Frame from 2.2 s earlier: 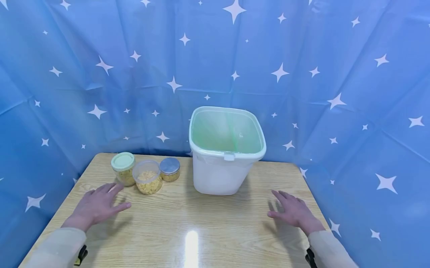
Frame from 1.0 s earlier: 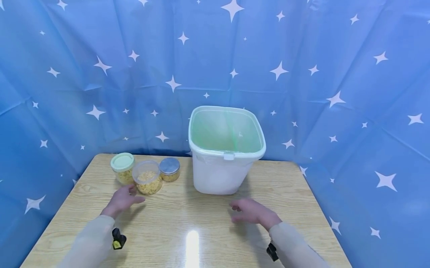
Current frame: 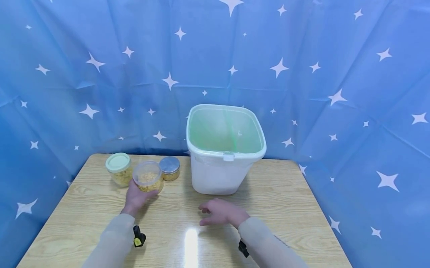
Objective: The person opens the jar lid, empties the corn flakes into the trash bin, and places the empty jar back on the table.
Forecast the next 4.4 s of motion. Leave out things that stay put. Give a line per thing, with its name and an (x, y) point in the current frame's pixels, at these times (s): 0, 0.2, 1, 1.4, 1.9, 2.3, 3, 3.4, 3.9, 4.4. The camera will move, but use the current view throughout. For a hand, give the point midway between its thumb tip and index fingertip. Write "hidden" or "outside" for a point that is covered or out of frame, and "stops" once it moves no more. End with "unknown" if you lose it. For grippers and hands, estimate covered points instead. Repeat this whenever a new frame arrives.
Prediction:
large clear plastic jar: (148, 179) (149, 179) (149, 186) (153, 194) (174, 204) (190, 210) (195, 212) (194, 212) stops
translucent round jar lid: (147, 172) (148, 172) (147, 177) (151, 184) (178, 197) (198, 204) (207, 205) (206, 205) (207, 207) (209, 208)
left hand: (151, 183) (152, 182) (151, 186) (154, 195) (175, 206) (192, 211) (201, 213) (199, 214) (201, 217) (202, 218)
right hand: (204, 218) (202, 218) (201, 220) (201, 217) (207, 203) (208, 206) (209, 208) (210, 207) (208, 212) (209, 213)

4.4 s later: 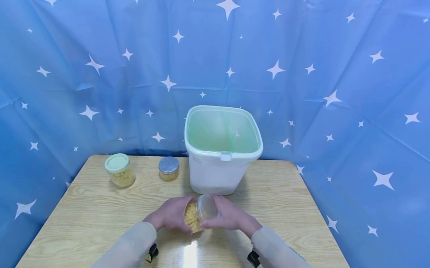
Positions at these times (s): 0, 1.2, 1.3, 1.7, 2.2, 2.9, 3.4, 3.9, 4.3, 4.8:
right hand: (207, 213) (214, 198) (214, 199) (211, 206) (211, 203) (211, 205) (210, 210) (212, 201) (208, 209) (210, 203)

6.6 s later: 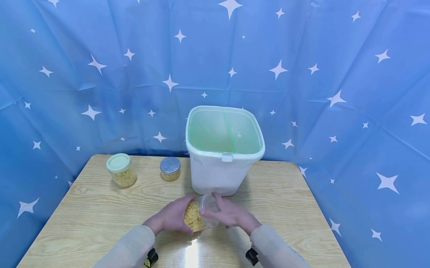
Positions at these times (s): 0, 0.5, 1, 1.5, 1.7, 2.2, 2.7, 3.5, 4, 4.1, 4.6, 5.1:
large clear plastic jar: (196, 214) (195, 213) (194, 213) (193, 212) (193, 212) (193, 210) (191, 210) (189, 210) stops
translucent round jar lid: (210, 210) (210, 210) (210, 211) (215, 209) (217, 210) (232, 211) (254, 205) (266, 197) (267, 197) (267, 197) (267, 199) (269, 201)
left hand: (201, 216) (199, 214) (198, 214) (197, 213) (195, 213) (193, 212) (191, 211) (188, 210) stops
right hand: (213, 201) (209, 210) (211, 209) (215, 209) (218, 208) (234, 210) (255, 202) (273, 194) (275, 195) (275, 196) (277, 203) (279, 205)

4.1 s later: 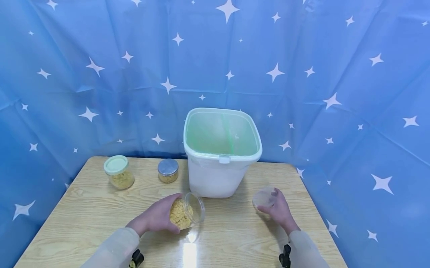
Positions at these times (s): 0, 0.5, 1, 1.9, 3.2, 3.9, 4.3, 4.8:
large clear plastic jar: (186, 211) (185, 211) (184, 211) (170, 198) (151, 145) (164, 124) (170, 119) (181, 116)
left hand: (186, 212) (185, 212) (184, 212) (169, 199) (152, 148) (163, 126) (171, 119) (180, 115)
right hand: (273, 197) (275, 204) (276, 206) (268, 181) (260, 158) (257, 158) stops

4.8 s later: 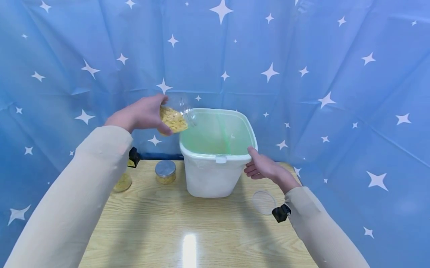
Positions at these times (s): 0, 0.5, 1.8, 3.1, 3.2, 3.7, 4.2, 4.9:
large clear plastic jar: (176, 117) (183, 117) (192, 124) (197, 124) stops
left hand: (176, 115) (182, 114) (187, 117) (193, 117) stops

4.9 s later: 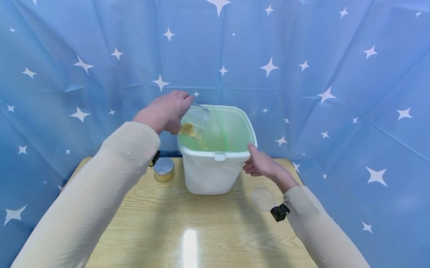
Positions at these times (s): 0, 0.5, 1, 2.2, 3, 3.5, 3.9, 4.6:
large clear plastic jar: (193, 121) (195, 119) (194, 120) (196, 120) (193, 118) (188, 116) (173, 114) (156, 122)
left hand: (190, 111) (191, 111) (191, 111) (193, 109) (189, 110) (182, 110) (172, 110) (155, 121)

